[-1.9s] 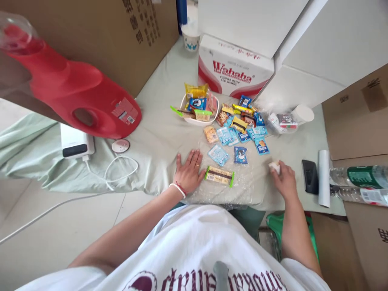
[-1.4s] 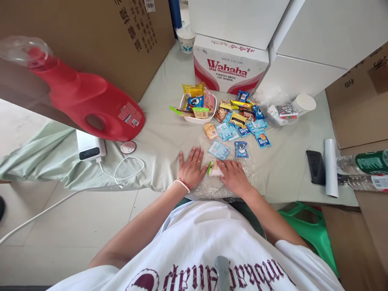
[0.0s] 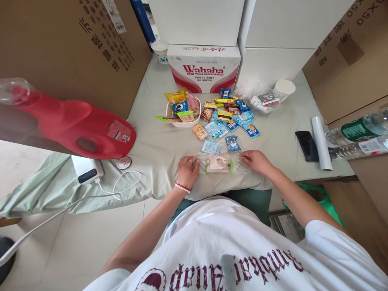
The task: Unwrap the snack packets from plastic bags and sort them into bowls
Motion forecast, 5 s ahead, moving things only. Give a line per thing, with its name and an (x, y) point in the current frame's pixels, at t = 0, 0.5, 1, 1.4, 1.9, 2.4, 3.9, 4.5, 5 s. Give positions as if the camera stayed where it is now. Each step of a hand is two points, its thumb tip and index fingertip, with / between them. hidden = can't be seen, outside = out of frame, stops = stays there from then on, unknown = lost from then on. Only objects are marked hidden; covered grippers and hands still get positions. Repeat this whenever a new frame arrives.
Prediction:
green-edged snack bar packet: (219, 165) (219, 165) (219, 165) (219, 161) (219, 158) (218, 160) (227, 162) (256, 94) (261, 94)
clear plastic wrap sheet: (219, 164) (220, 162) (220, 159) (222, 163) (228, 161) (223, 161) (227, 162) (256, 94) (261, 94)
left hand: (197, 160)/(198, 163) (198, 157)/(192, 149) (197, 154)/(196, 155) (194, 154)/(194, 156) (210, 162)/(216, 157) (214, 171)/(217, 158) (216, 165)/(214, 159) (190, 173)/(193, 167) (188, 175)/(193, 170)
right hand: (241, 156)/(239, 156) (211, 142)/(212, 143) unknown

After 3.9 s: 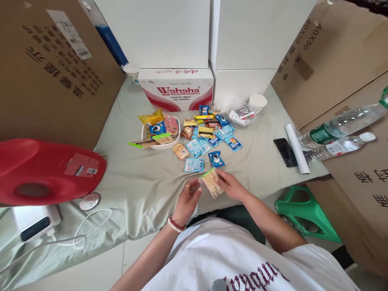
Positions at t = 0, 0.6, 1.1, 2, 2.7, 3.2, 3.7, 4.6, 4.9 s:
green-edged snack bar packet: (212, 183) (233, 109) (238, 109) stops
clear plastic wrap sheet: (212, 183) (233, 109) (237, 109) stops
clear plastic wrap sheet: hidden hidden (221, 103) (226, 175) (193, 175) (201, 183) (214, 186) (205, 192) (201, 193)
left hand: (200, 188)/(198, 180) (174, 201)/(177, 193) (172, 203)/(176, 197) (223, 169)/(216, 172) (165, 174)/(164, 180) (182, 184)/(183, 181) (187, 209)/(190, 176) (179, 189)/(185, 180) (179, 192)/(184, 183)
right hand: (215, 179)/(210, 170) (238, 105)/(239, 106) (218, 111)/(216, 114) (228, 213)/(223, 213) (211, 172)/(214, 169) (219, 175)/(222, 172) (242, 171)/(241, 170) (209, 214)/(199, 217) (214, 165)/(211, 163)

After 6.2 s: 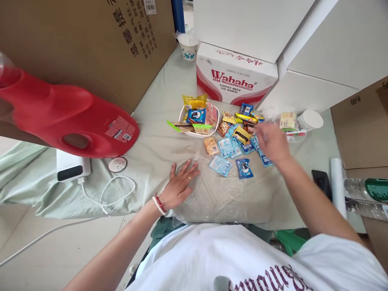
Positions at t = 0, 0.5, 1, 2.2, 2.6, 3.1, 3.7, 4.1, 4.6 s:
clear plastic wrap sheet: (215, 196) (215, 196) (215, 196) (215, 196) (215, 196) (215, 196) (215, 196) (215, 196) (221, 191)
blue cookie packet: (244, 168) (244, 168) (277, 175) (218, 193) stops
yellow and black snack packet: (242, 135) (242, 135) (242, 135) (242, 136) (244, 149) (221, 188) (220, 187) (226, 191) (226, 191)
left hand: (191, 186)/(201, 170) (204, 196)/(208, 180) (208, 194)/(207, 174) (199, 191)/(203, 175) (199, 192)/(203, 176) (201, 192)/(203, 176) (198, 193)/(201, 176) (195, 186)/(194, 169) (210, 174)/(213, 166)
right hand: (256, 134)/(251, 129) (260, 175)/(256, 170) (270, 175)/(272, 171) (240, 149)/(241, 141) (241, 157)/(245, 144) (226, 196)/(218, 180) (222, 198)/(218, 180) (234, 177)/(233, 161) (238, 184)/(233, 174)

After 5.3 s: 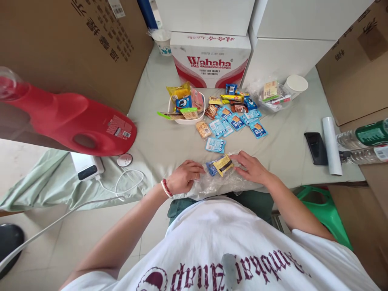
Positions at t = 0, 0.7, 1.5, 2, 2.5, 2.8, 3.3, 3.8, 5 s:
clear plastic wrap sheet: (218, 176) (220, 173) (205, 169) (208, 166) (225, 166) (225, 167) (222, 166) (215, 163) (205, 161)
yellow and black snack packet: (224, 166) (224, 165) (224, 164) (219, 163) (227, 167) (226, 167) (222, 166) (216, 164) (203, 154)
left hand: (192, 182)/(199, 185) (205, 198)/(210, 186) (194, 169)/(192, 162) (197, 162)/(197, 164) (219, 166)/(225, 163) (222, 165)/(224, 158) (217, 165)/(219, 164) (214, 168)/(218, 168) (195, 159)/(198, 163)
right hand: (235, 168)/(228, 161) (244, 182)/(237, 184) (224, 151)/(225, 150) (216, 162)/(219, 155) (230, 158)/(223, 151) (234, 162)/(232, 158) (226, 164)/(224, 165) (217, 158)/(218, 160) (207, 167)/(206, 159)

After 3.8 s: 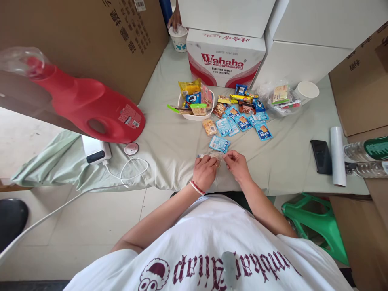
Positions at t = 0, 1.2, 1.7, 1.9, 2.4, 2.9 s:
clear plastic wrap sheet: (218, 160) (209, 157) (228, 157) (290, 115) (282, 94) (282, 96)
blue cookie packet: hidden (211, 159) (228, 157) (291, 116) (288, 92) (290, 95)
yellow and black snack packet: (219, 162) (207, 151) (256, 125) (279, 114) (278, 94) (276, 96)
left hand: (217, 165)/(221, 165) (200, 154)/(202, 159) (224, 157)/(219, 152) (212, 162)/(208, 156) (198, 171)/(202, 167) (199, 171)/(203, 169)
right hand: (221, 155)/(222, 158) (211, 163)/(210, 156) (236, 155)/(233, 150) (295, 118)/(294, 112) (293, 88)/(291, 85) (308, 83)/(302, 86)

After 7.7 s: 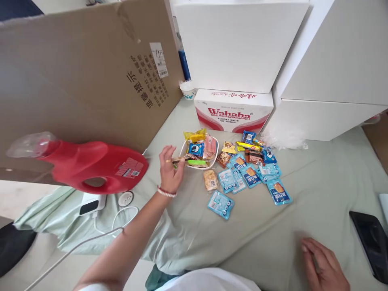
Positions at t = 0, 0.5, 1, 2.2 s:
green-edged cracker packet: (181, 162) (198, 152) (198, 152) hidden

